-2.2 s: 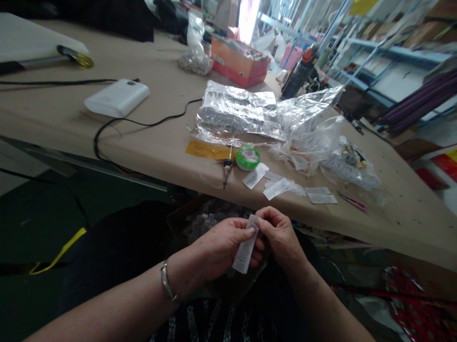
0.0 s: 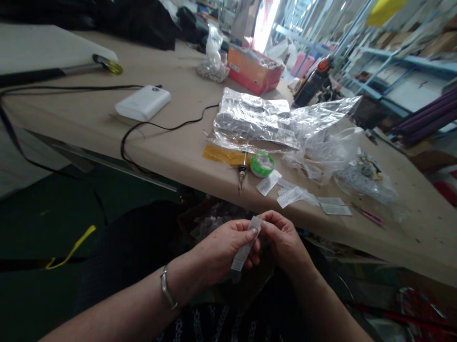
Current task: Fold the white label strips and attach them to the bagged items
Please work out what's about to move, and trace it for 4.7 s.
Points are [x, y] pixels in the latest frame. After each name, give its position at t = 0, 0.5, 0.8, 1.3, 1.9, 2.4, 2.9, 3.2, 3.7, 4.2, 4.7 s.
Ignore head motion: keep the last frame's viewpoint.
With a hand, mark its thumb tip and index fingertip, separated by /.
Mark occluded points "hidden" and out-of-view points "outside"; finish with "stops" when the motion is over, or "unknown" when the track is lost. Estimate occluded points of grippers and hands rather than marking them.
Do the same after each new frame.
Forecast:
white label strips: [246, 244] [240, 211] [236, 207] [235, 203] [237, 202] hidden hidden hidden hidden hidden hidden
white label strip: hidden hidden hidden hidden hidden [270, 183] [262, 207] [257, 224] [260, 230] [266, 231] [262, 233]
white label strip: hidden hidden hidden hidden hidden hidden hidden [293, 194] [293, 194] [269, 231] hidden
left hand: [262, 229]/[260, 243] [243, 216]/[248, 218] [236, 202]/[239, 207] [234, 197]/[239, 204] [235, 197]/[239, 204] [229, 210]/[233, 213] [262, 204]/[266, 212] [267, 212]/[270, 214] [270, 216]/[271, 220] [273, 219]/[275, 220] [272, 222]/[275, 224]
right hand: [260, 223]/[259, 225] [245, 210]/[247, 214] [241, 204]/[242, 208] [241, 200]/[241, 204] [242, 201]/[242, 202] [266, 198]/[262, 191] [264, 223]/[259, 224] [281, 217]/[280, 201] [295, 202]/[289, 200] [271, 246]/[262, 245] [314, 225]/[327, 206]

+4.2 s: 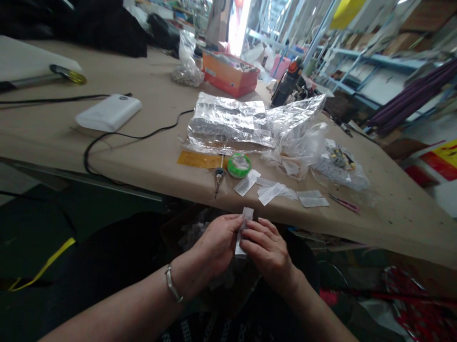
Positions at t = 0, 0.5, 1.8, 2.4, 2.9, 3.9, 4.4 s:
white label strip: [243, 232] [241, 235] [239, 235] [239, 238] [238, 254] [233, 249] [226, 246]
white label strip: [313, 199] [313, 199] [239, 236] hidden hidden hidden hidden
left hand: [250, 219]/[251, 220] [251, 222]/[254, 224] [246, 223]/[249, 223] [247, 222]/[252, 224] [254, 237]/[256, 248] [248, 234]/[248, 244] [241, 229]/[241, 240]
right hand: [249, 246]/[240, 247] [292, 220]/[301, 200] [245, 250]/[236, 253] [250, 248]/[249, 231] [246, 230]/[249, 234] [245, 235]/[243, 215] [241, 227]/[241, 211]

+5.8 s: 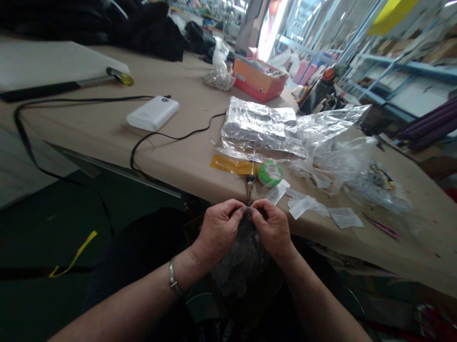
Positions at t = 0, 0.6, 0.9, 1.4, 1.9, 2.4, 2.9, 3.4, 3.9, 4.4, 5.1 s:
white label strip: hidden hidden hidden [279, 191] [277, 211] [272, 241] [279, 249] [278, 249] [278, 251] [277, 252] [273, 252]
white label strip: hidden hidden hidden hidden hidden [304, 206] [285, 237] [279, 249] hidden hidden hidden
white label strip: hidden hidden hidden hidden hidden [359, 219] [359, 219] [359, 219] [349, 220] [314, 247] [278, 254]
left hand: [245, 209]/[249, 214] [245, 213]/[250, 219] [232, 217]/[236, 211] [240, 229]/[244, 235] [275, 220]/[280, 225] [284, 228]/[283, 230] [290, 234]/[295, 234] [290, 237]/[293, 239] [287, 239]/[288, 242] [287, 239]/[293, 242] [288, 241]/[289, 240]
right hand: [252, 210]/[251, 214] [252, 216]/[251, 217] [277, 187]/[275, 178] [274, 212]/[275, 200] [284, 228]/[277, 228] [304, 220]/[299, 209] [292, 252]/[286, 249] [292, 260]/[285, 253] [347, 239]/[342, 227] [313, 255]/[310, 249] [280, 261]/[270, 257]

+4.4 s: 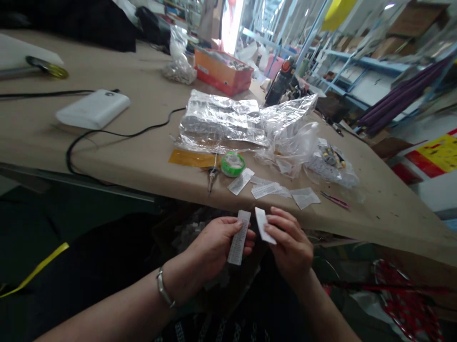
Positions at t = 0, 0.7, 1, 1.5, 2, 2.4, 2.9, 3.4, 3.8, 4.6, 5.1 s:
white label strip: [239, 237] [232, 238] [232, 236] [235, 249] [229, 249] [224, 247] [217, 241] [209, 211] [207, 210] [207, 204] hidden
white label strip: [264, 226] [230, 238] [230, 237] hidden hidden hidden hidden hidden hidden hidden hidden
left hand: [248, 224]/[253, 226] [244, 225]/[246, 225] [243, 223]/[246, 223] [246, 230]/[252, 238] [243, 231]/[245, 242] [238, 228]/[240, 238] [229, 223]/[233, 231] [210, 214]/[215, 214] [203, 204]/[209, 208] [204, 201]/[209, 205] [198, 212]/[204, 207]
right hand: [270, 234]/[264, 229] [240, 245]/[229, 243] [239, 245]/[228, 243] [247, 237]/[232, 220] [241, 231]/[233, 211] [239, 229]/[232, 216] [231, 219]/[233, 222] [213, 210]/[216, 213] [213, 206]/[212, 208] [213, 202]/[212, 205] [239, 199]/[236, 188]

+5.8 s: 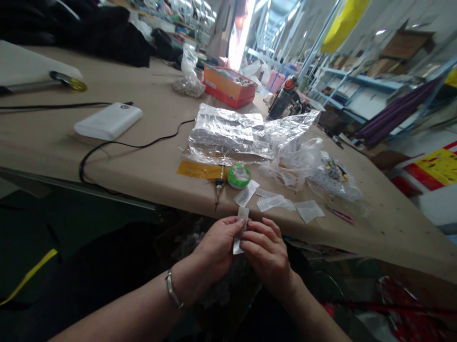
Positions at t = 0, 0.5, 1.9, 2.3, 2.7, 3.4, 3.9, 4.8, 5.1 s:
white label strip: [241, 231] [241, 238] [246, 248] [242, 250] [240, 244] [248, 267] [244, 266] [227, 259] [221, 230]
white label strip: [270, 202] [271, 207] [250, 248] hidden hidden hidden hidden hidden hidden
white label strip: [309, 211] [309, 211] [312, 215] [252, 241] [240, 246] hidden hidden hidden hidden
left hand: [250, 222]/[252, 224] [253, 226]/[253, 228] [257, 235]/[258, 237] [254, 234]/[258, 235] [246, 234]/[250, 233] [260, 247]/[264, 258] [256, 248]/[259, 259] [241, 239]/[243, 248] [226, 233]/[230, 238]
right hand: [248, 247]/[240, 245] [272, 218]/[266, 211] [318, 231]/[311, 223] [256, 257]/[248, 251] [245, 259]/[235, 255] [267, 260]/[246, 241] [256, 250]/[244, 227] [240, 233]/[241, 237] [225, 226]/[225, 230]

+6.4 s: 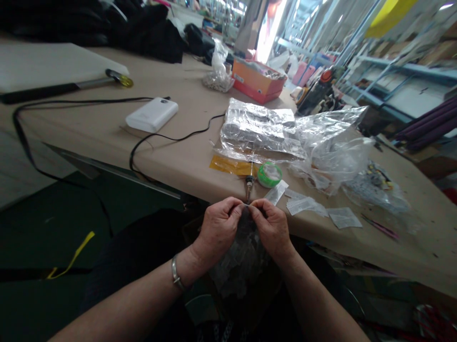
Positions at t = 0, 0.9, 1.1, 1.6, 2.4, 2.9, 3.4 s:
white label strip: hidden hidden [279, 192] [274, 230] [275, 244] [278, 246] [274, 249]
white label strip: hidden hidden hidden [308, 205] [291, 234] [282, 248] [279, 250]
left hand: [243, 208]/[246, 213] [237, 221]/[240, 224] [248, 227]/[250, 234] [279, 221]/[280, 224] [288, 231]/[292, 231] [290, 237]/[293, 238] [282, 235]/[285, 236]
right hand: [251, 209]/[249, 213] [284, 189]/[281, 188] [274, 213]/[272, 200] [277, 245]/[269, 244] [295, 245]/[287, 244] [283, 260]/[275, 264] [327, 236]/[340, 218]

